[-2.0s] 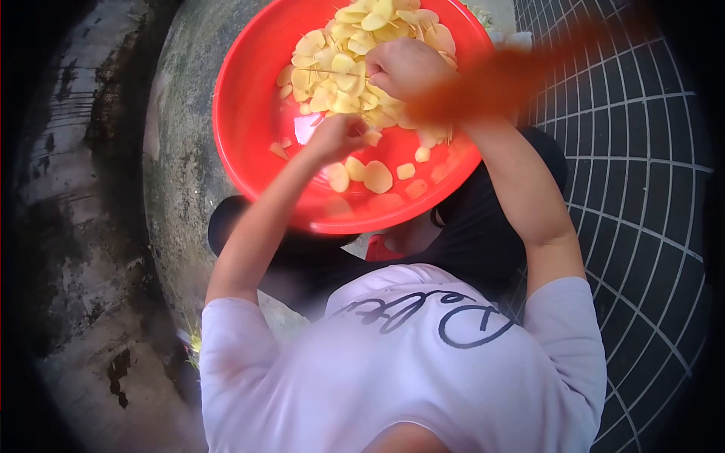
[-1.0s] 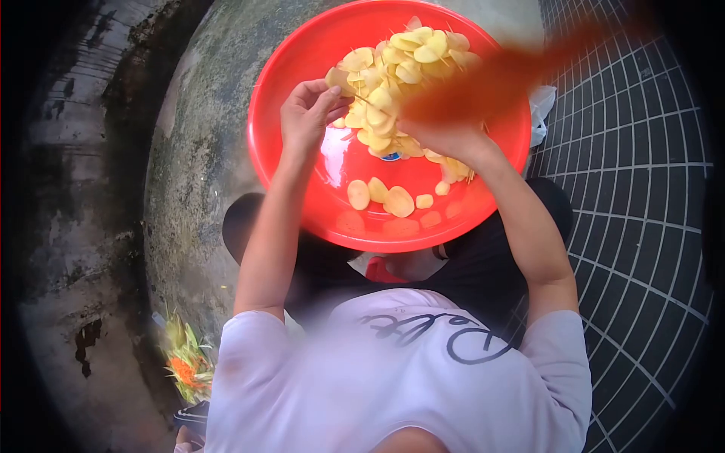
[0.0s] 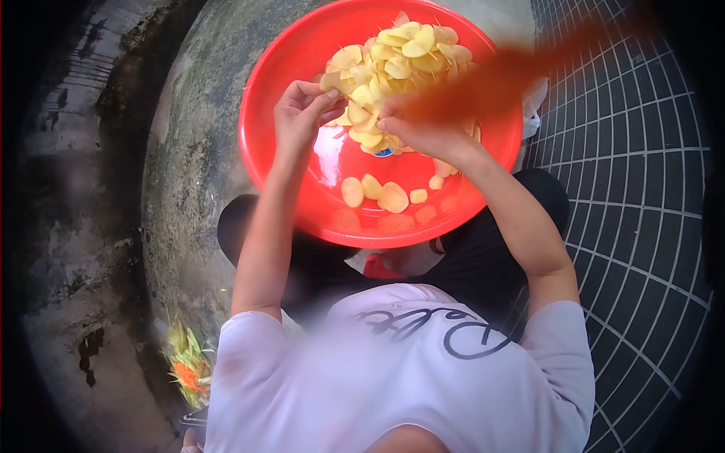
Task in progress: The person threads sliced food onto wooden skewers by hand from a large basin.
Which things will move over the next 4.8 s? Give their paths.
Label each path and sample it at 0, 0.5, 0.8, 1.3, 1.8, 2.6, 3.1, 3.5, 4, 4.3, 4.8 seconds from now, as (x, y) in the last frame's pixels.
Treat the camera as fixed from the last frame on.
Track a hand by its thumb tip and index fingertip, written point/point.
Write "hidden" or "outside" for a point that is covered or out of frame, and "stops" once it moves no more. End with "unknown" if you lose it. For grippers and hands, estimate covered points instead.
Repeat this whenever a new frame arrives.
thin wooden skewer: (361, 106) (372, 88) hidden hidden hidden hidden hidden hidden hidden hidden hidden
yellow potato slice: (333, 84) (340, 69) hidden hidden hidden hidden hidden hidden hidden hidden hidden
thin wooden skewer: hidden hidden hidden hidden hidden hidden hidden (440, 52) (408, 75) (402, 83) (405, 70)
small yellow potato slice: (370, 187) (370, 187) (370, 187) (370, 187) hidden hidden (405, 141) (412, 46) (386, 69) (386, 77) (399, 68)
left hand: (332, 90)/(324, 92) (347, 91)/(340, 86) (377, 124)/(375, 118) (361, 191)/(363, 170) (375, 198)/(381, 181) (381, 206)/(388, 191) (416, 155)/(419, 141) (413, 53)/(419, 61) (388, 69)/(390, 68) (393, 80)/(393, 77) (394, 72)/(396, 72)
right hand: (384, 123)/(388, 126) (393, 105)/(395, 105) (442, 56)/(447, 57) (455, 45)/(461, 48) (472, 93)/(480, 86) (462, 111)/(468, 108) (468, 51)/(480, 61) (452, 58)/(454, 66) (413, 77)/(418, 88) (410, 82)/(414, 91) (418, 76)/(421, 85)

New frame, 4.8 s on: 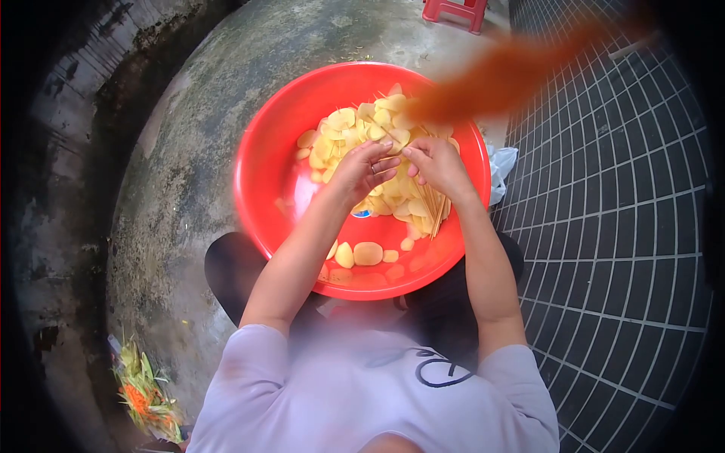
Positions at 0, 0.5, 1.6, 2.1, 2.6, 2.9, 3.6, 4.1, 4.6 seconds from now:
thin wooden skewer: (397, 143) (426, 126) hidden hidden hidden hidden hidden hidden hidden
small yellow potato slice: (393, 142) (411, 119) hidden hidden hidden hidden hidden hidden hidden
large yellow potato slice: (367, 254) (367, 254) (367, 254) (367, 254) (357, 190) (353, 165) stops
thin wooden skewer: hidden hidden hidden hidden (419, 187) (386, 181) (377, 179) stops
left hand: (388, 144)/(388, 143) (390, 157)/(395, 153) (359, 252)/(362, 241) (370, 248)/(374, 236) (355, 192)/(356, 190) (347, 168)/(348, 164) (337, 158)/(342, 151) stops
right hand: (407, 150)/(408, 158) (434, 126)/(431, 132) (439, 186)/(438, 184) (438, 196)/(442, 195) (426, 192)/(430, 192) (398, 200)/(399, 199) (401, 197)/(398, 193) (401, 193)/(400, 189) (401, 190)/(399, 185)

